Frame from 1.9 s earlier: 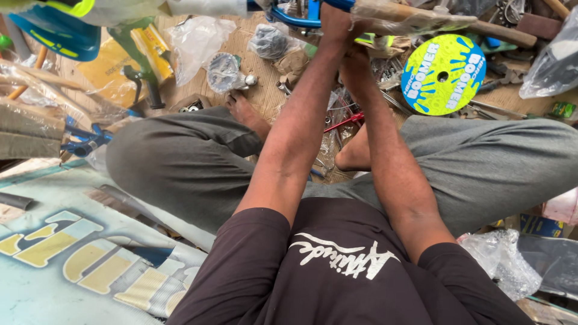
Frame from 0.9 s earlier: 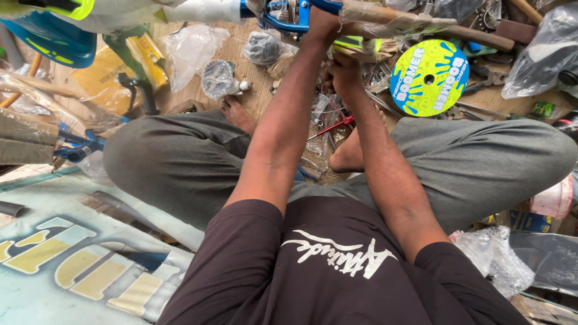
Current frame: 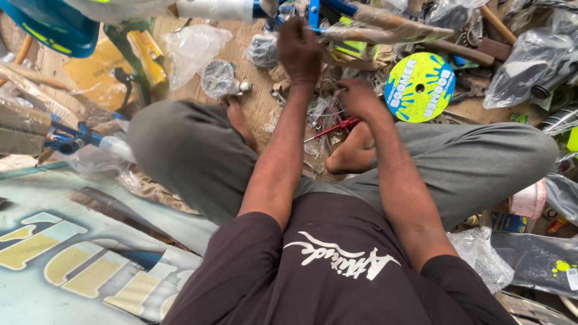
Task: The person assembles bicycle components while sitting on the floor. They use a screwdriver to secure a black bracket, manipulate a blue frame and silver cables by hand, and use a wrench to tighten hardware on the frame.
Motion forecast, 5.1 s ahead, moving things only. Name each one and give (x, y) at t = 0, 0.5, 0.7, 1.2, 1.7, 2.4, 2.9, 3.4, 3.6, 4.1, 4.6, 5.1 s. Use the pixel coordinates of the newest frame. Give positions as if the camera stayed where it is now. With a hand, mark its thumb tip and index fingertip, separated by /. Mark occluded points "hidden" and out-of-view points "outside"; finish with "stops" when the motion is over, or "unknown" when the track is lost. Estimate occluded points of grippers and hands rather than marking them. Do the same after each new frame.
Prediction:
silver open-ended wrench: hidden (352, 89) (342, 99) (315, 57) (309, 28) (318, 26) (317, 25) (322, 23) (327, 27) (312, 27) stops
left hand: (308, 28)/(305, 26) (335, 43)/(340, 41) (337, 43)/(338, 39) (342, 44)/(345, 44) (335, 56)/(330, 53) (333, 46)/(328, 44) (338, 48)/(344, 48) (335, 49)/(340, 41) (330, 39)/(334, 29) (327, 53)/(332, 34) (340, 52)/(347, 47) (336, 47)/(340, 46)
right hand: (338, 94)/(338, 86) (356, 97)/(358, 89) (343, 107)/(346, 101) (315, 57)/(311, 62) (307, 27)/(300, 27) (314, 32)/(307, 34) (319, 30)/(307, 32) (324, 31)/(315, 38) (331, 37)/(325, 46) (310, 37)/(302, 40) (311, 29)/(300, 30) (311, 30)/(302, 33)

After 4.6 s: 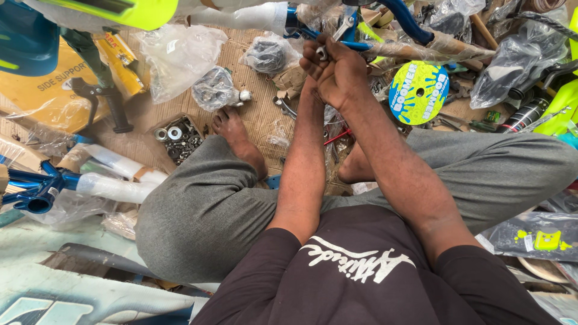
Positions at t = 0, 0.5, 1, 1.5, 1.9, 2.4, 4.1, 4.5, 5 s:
silver open-ended wrench: (335, 36) (342, 36) (351, 44) (331, 34) (354, 44) (360, 75) hidden hidden hidden
red-handled screwdriver: (340, 136) (340, 136) (340, 136) (340, 136) (340, 136) (340, 136) (340, 136) (363, 118) (370, 114)
left hand: (333, 51)/(340, 46) (335, 49)/(341, 48) (349, 60)/(352, 54) (336, 60)/(338, 52) (345, 48)/(354, 49) (343, 57)/(346, 64) unknown
right hand: (334, 39)/(320, 39) (337, 42)/(324, 45) (352, 61)/(342, 67) (329, 35)/(314, 38) (359, 50)/(348, 59) (362, 63)/(358, 72) (323, 143)/(320, 140) (333, 129)/(342, 126) (327, 124)/(338, 114)

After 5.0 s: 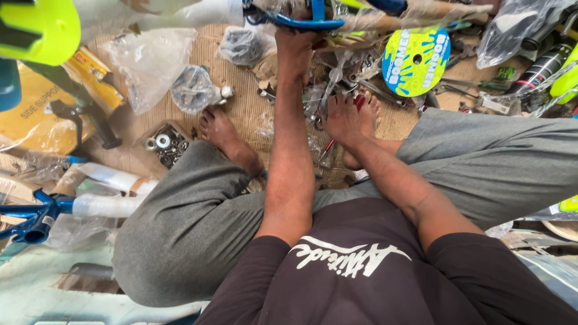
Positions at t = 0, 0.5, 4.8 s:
left hand: (324, 29)/(324, 15) (319, 27)/(312, 13) (302, 30)/(308, 30)
right hand: (323, 111)/(333, 99) (329, 102)/(336, 88) (291, 122)/(298, 105)

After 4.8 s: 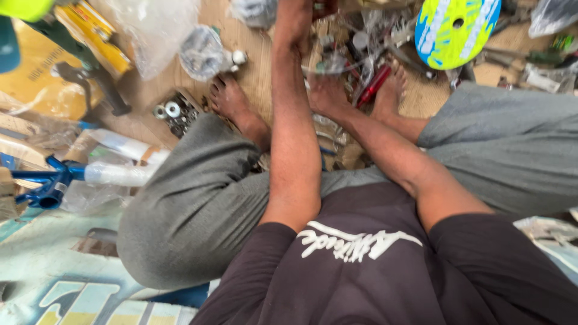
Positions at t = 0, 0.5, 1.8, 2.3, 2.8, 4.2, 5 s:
red-handled pliers: hidden hidden (379, 78) (380, 53) (362, 53) (291, 21) (293, 25)
dull steel wrench: hidden hidden (471, 32) (440, 14) (422, 3) outside (321, 6)
small clear plastic wrapper: hidden hidden (441, 56) (391, 84) (388, 57) (402, 66) (402, 66)
left hand: outside outside (376, 100)/(357, 96) (349, 104)/(337, 92) (348, 115)/(343, 103) (284, 84)/(285, 63) (296, 67)/(297, 42)
right hand: (305, 93)/(313, 75) (326, 61)/(331, 41) (432, 59)/(439, 21) (390, 76)/(390, 53) (407, 27)/(399, 31) outside outside/(299, 3)

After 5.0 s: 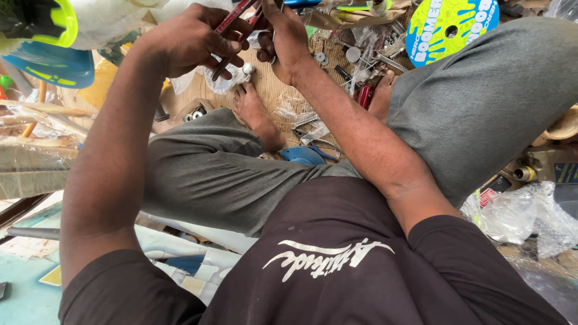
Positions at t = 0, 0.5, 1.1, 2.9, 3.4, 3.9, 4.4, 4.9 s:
silver open-ended wrench: (305, 121) (305, 121) (305, 121) (317, 111) (306, 113) (322, 35) (309, 19) (293, 41)
red-handled pliers: (235, 23) (237, 22) (235, 25) hidden (233, 74) (245, 51) (250, 33) (252, 30)
right hand: outside/(261, 16) (267, 1)/(260, 19) (268, 4)/(260, 21) (336, 101)/(330, 96) (317, 115)/(319, 115) (320, 42)/(315, 48) (312, 23)/(306, 31) (295, 59)/(289, 59)

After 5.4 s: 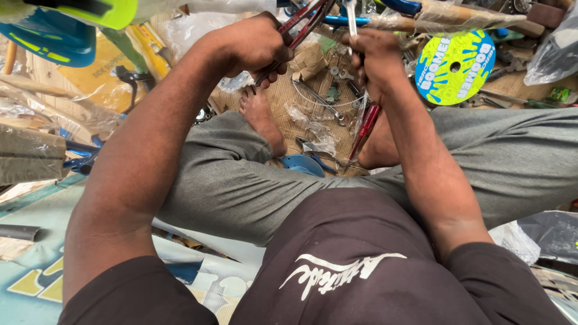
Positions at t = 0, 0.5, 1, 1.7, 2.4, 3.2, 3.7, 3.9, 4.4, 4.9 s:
silver open-ended wrench: (352, 23) (321, 35) (331, 30) (344, 23) (337, 31) (355, 16) (350, 9) (357, 16) (354, 14) (361, 15)
red-handled pliers: (298, 29) (302, 25) (298, 24) (301, 25) (300, 30) (309, 29) (303, 21) (311, 26) (310, 23) (320, 25)
left hand: (284, 63)/(284, 67) (282, 61)/(280, 70) (282, 61)/(282, 69) (285, 60)/(283, 65) (285, 61)/(286, 66) (290, 66)/(289, 70) (291, 57)/(289, 65) (295, 62)/(290, 73) (298, 57)/(292, 70) (299, 75)/(295, 79)
right hand: (355, 40)/(345, 42) (311, 34)/(301, 42) (315, 28)/(310, 31) (347, 31)/(339, 37) (335, 40)/(324, 48) (355, 23)/(347, 31) (355, 18)/(344, 28) (363, 31)/(354, 40) (357, 24)/(348, 32) (346, 47)/(339, 41)

